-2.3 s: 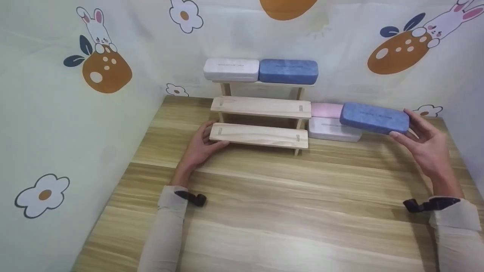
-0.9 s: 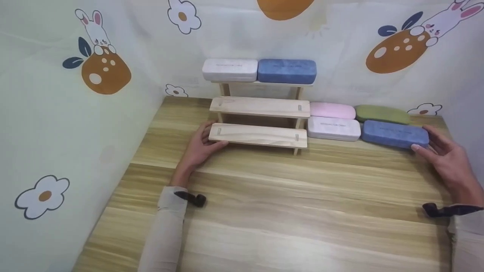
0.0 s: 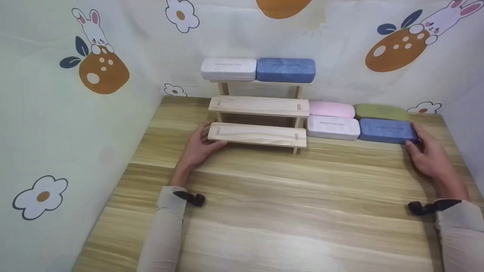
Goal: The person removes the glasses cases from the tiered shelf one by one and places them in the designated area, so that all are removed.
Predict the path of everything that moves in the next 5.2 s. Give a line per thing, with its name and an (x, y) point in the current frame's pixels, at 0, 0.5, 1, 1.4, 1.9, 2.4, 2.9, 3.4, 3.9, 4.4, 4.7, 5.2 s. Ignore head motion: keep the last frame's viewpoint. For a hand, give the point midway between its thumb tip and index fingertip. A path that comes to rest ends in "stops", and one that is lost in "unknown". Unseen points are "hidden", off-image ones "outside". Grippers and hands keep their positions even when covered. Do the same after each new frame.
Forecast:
blue glasses case: (286, 70) (286, 70) (286, 70) (286, 70) (286, 70) (286, 70) (286, 70) (286, 71) (287, 71) (296, 77) (302, 81) (315, 92)
right hand: (407, 132) (407, 131) (385, 123) (359, 118) (328, 103) (309, 88) (306, 74) (306, 71) (306, 74) (316, 81) (322, 86) (334, 99)

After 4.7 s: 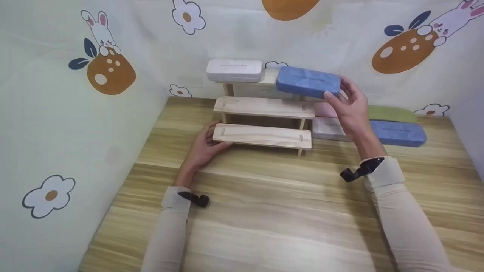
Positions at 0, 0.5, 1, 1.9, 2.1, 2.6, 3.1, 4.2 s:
blue glasses case: (308, 82) (321, 93) (326, 106) (341, 124) (346, 126) (348, 133) (345, 143) (339, 147)
right hand: (328, 87) (340, 101) (347, 113) (363, 131) (367, 132) (369, 138) (365, 145) (356, 150)

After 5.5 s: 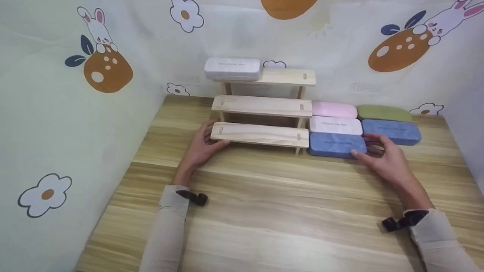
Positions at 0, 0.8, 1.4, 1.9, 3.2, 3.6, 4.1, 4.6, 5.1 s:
white glasses case: (232, 69) (232, 69) (232, 69) (232, 69) (232, 70) (234, 71) (242, 73) (252, 83) (270, 102)
right hand: (356, 145) (312, 113) (274, 91) (256, 78) (248, 73) (250, 75) (259, 75) (270, 85) (291, 105)

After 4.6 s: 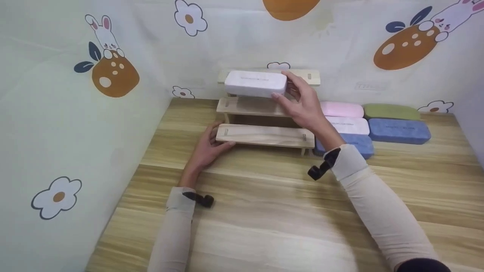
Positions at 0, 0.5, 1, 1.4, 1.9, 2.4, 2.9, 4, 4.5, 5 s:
white glasses case: (256, 84) (274, 103) (300, 117) (320, 122) (343, 124) (364, 127) (383, 135) (413, 147) (410, 151) (406, 150)
right hand: (274, 86) (295, 105) (323, 120) (343, 124) (366, 128) (388, 132) (408, 141) (440, 149) (428, 153) (422, 153)

